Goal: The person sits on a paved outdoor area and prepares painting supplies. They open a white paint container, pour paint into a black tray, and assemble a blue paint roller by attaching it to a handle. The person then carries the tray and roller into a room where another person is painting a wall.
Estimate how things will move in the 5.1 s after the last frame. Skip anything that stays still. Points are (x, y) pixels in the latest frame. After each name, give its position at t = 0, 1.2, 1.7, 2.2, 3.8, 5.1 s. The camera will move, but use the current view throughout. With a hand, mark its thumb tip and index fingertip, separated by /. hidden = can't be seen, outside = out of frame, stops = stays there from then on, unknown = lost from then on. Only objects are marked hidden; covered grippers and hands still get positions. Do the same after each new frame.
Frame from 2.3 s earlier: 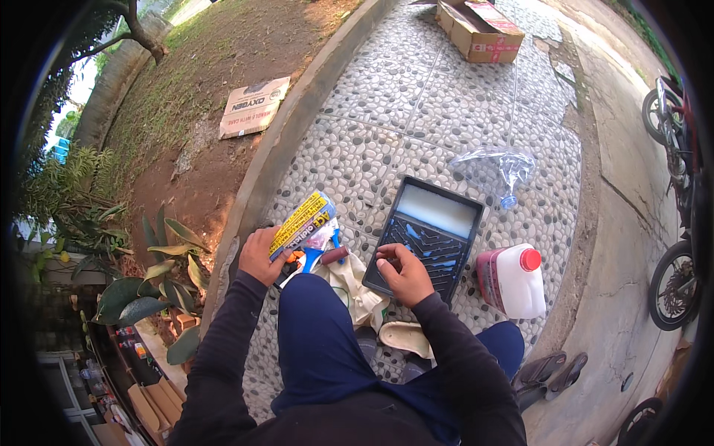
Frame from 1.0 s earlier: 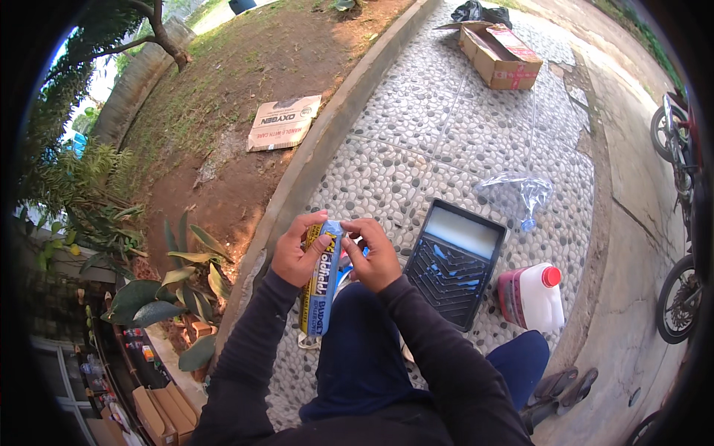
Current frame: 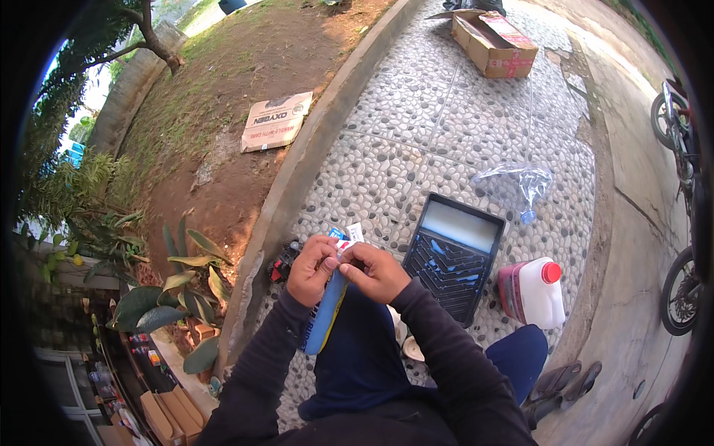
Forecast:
blue paint roller sleeve: (328, 303) (333, 304) (337, 302) (334, 300) (365, 266) (375, 285)
clear and yellow printed roller wrapper: (328, 301) (335, 303) (337, 299) (333, 298) (359, 274) (359, 281)
left hand: (337, 258)/(336, 259) (349, 257)/(344, 254) (333, 244)/(328, 239) (326, 265)/(324, 263) (360, 313)/(346, 274) (327, 244)/(323, 245)
right hand: (345, 268)/(345, 263) (357, 275)/(359, 270) (362, 269)/(368, 268) (360, 276)/(361, 279) (385, 221)/(384, 223) (385, 321)/(396, 289)

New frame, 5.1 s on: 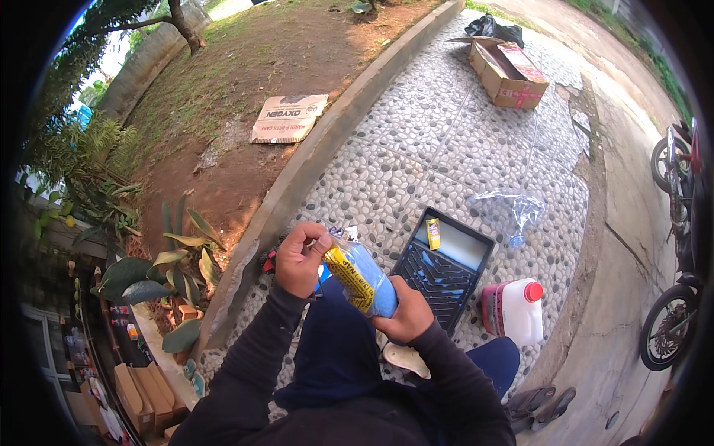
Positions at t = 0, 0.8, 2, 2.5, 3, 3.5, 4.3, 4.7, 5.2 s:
blue paint roller sleeve: (367, 281) (315, 334) (328, 316) (332, 316) (321, 322) (315, 321) (381, 305) (389, 317) (407, 313)
metal roller frame with black handle: hidden hidden hidden hidden hidden hidden hidden (279, 283) (333, 316)
clear and yellow printed roller wrapper: (353, 275) (288, 327) (304, 309) (308, 309) (301, 318) (302, 314) (350, 250) (375, 257) (367, 253)
small yellow and white paper label: (433, 233) (433, 233) (421, 273) (420, 271) (339, 235) (253, 194) (261, 191) stops
left hand: (327, 236)/(324, 237) (250, 309)/(252, 307) (269, 290)/(268, 291) (277, 293)/(274, 284) (275, 305)/(275, 306) (280, 299)/(282, 302) (315, 229)/(320, 226) (359, 240)/(358, 243) (345, 230)/(342, 238)
right hand: (372, 317)/(385, 288) (412, 253)/(425, 244) (428, 285)/(428, 280) (425, 276)/(423, 272) (401, 260)/(402, 260) (298, 242)/(298, 243) (372, 315)/(372, 280) (373, 285)/(378, 259) (394, 289)/(388, 255)

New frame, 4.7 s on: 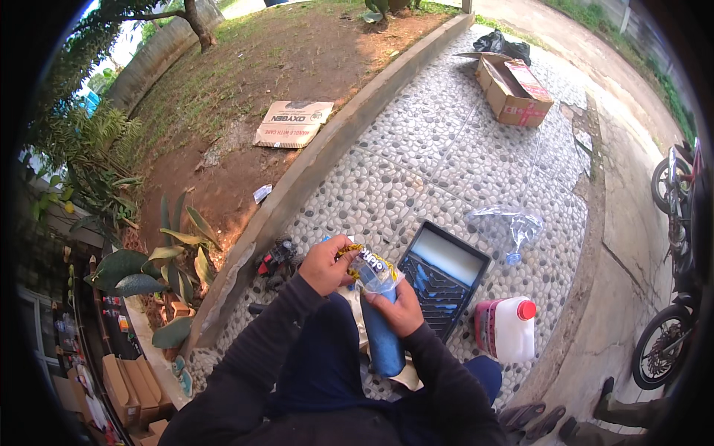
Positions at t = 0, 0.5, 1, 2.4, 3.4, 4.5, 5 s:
blue paint roller sleeve: (382, 329) (400, 327) (399, 330) (383, 339) (385, 329) (349, 373) (344, 368)
metal roller frame with black handle: (274, 288) (326, 324) hidden hidden (260, 239) (296, 266) (276, 255)
clear and yellow printed roller wrapper: (371, 269) (364, 264) (372, 264) (366, 267) (238, 218) (287, 250) (271, 245)
left hand: (357, 251)/(355, 254) (343, 240)/(340, 247) (364, 285)/(356, 270) (364, 272)/(364, 268) (227, 211)/(243, 213) (281, 261)/(296, 256) (263, 264)/(276, 251)
right hand: (368, 296)/(375, 271) (388, 302)/(385, 268) (389, 308)/(387, 264) (363, 313)/(366, 284) (374, 338)/(370, 306) (338, 378)/(333, 349) (336, 369)/(327, 343)

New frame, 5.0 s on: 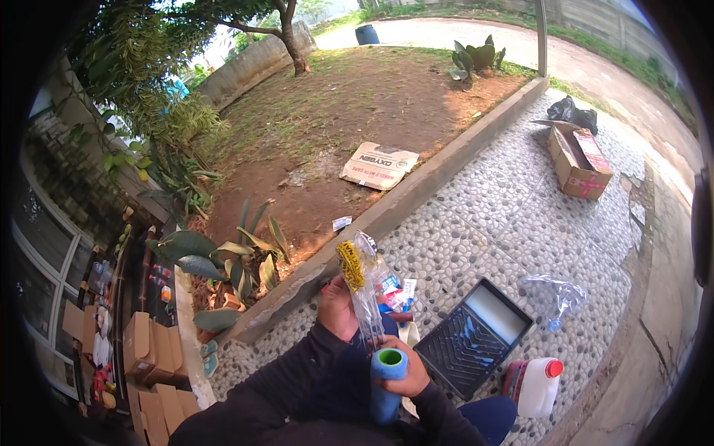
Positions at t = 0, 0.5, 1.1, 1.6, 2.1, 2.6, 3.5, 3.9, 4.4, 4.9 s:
blue paint roller sleeve: (387, 382) (397, 383) (390, 368) (406, 332) (394, 345) (386, 344) (451, 337) (419, 323) (414, 347) (418, 366)
metal roller frame with black handle: (360, 273) (395, 256) (318, 266) (324, 278) (299, 263) (301, 263) (270, 290) (284, 272) (351, 261) (398, 268)
clear and yellow printed roller wrapper: (358, 264) (396, 308) (334, 300) (361, 299) (366, 289) (370, 287) (431, 297) (393, 273) (398, 242) (398, 242)
left hand: (348, 277)/(360, 270) (378, 350)/(377, 348) (305, 248)/(323, 236) (331, 280)/(331, 255) (276, 248)/(292, 240) (275, 252)/(293, 242) (271, 257)/(274, 260) (252, 241)/(280, 241) (320, 225)/(346, 223) (386, 228)/(416, 235)
right hand: (379, 381)/(380, 357) (393, 374)/(398, 350) (382, 381)/(378, 349) (396, 333)/(404, 318) (396, 346)/(417, 312) (370, 353)/(385, 318) (443, 317)/(450, 307) (405, 316)/(414, 296) (398, 353)/(409, 327) (400, 357)/(412, 334)

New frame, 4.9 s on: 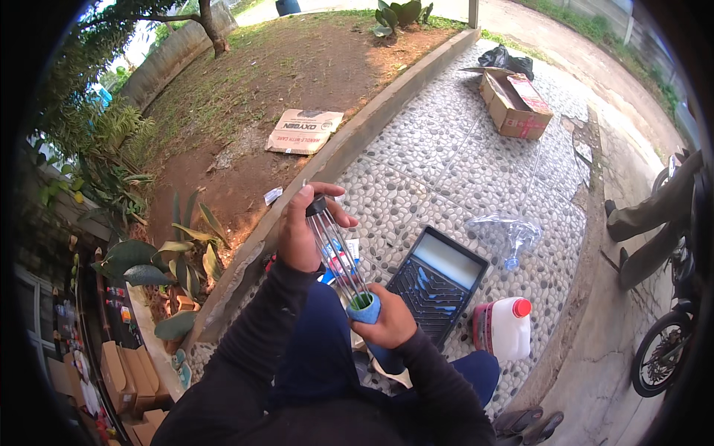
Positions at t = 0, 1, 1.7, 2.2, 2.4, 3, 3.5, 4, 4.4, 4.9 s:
blue paint roller sleeve: (375, 330) (383, 378) (391, 387) (381, 358) (354, 332) (370, 251) (473, 196) (488, 231) (490, 236) (501, 204)
metal roller frame with black handle: (325, 229) (398, 330) (410, 345) (407, 298) (408, 321) (424, 272) (489, 249) (496, 271) (500, 274) (510, 252)
left hand: (302, 187)/(338, 189) (398, 346)/(412, 337) (412, 363)/(428, 361) (404, 301)/(420, 323) (393, 259)/(412, 292) (384, 257)/(382, 225) (387, 213)/(384, 212) (394, 257)/(390, 261) (404, 259)/(400, 266) (391, 243)/(393, 251)
right hand: (353, 323)/(360, 297) (372, 366)/(377, 338) (408, 351)/(402, 329) (411, 338)/(412, 312) (405, 341)/(412, 332) (417, 333)/(430, 330) (450, 281)/(454, 289) (459, 294)/(465, 296) (465, 298)/(470, 300) (473, 275)/(477, 277)

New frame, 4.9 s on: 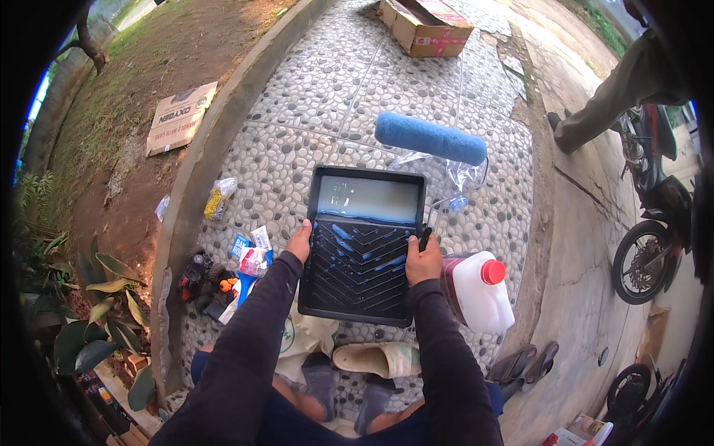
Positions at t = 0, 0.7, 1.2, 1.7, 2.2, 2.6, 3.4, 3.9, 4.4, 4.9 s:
blue paint roller sleeve: (431, 138) outside hidden hidden hidden hidden hidden hidden hidden hidden
metal roller frame with black handle: (455, 196) (514, 92) hidden hidden hidden hidden hidden hidden hidden hidden
black paint tray: (361, 244) (253, 281) hidden hidden hidden hidden hidden hidden hidden hidden
left hand: (303, 219)/(310, 224) (181, 273)/(213, 266) unknown
right hand: (414, 236)/(419, 235) (438, 230)/(438, 201) unknown

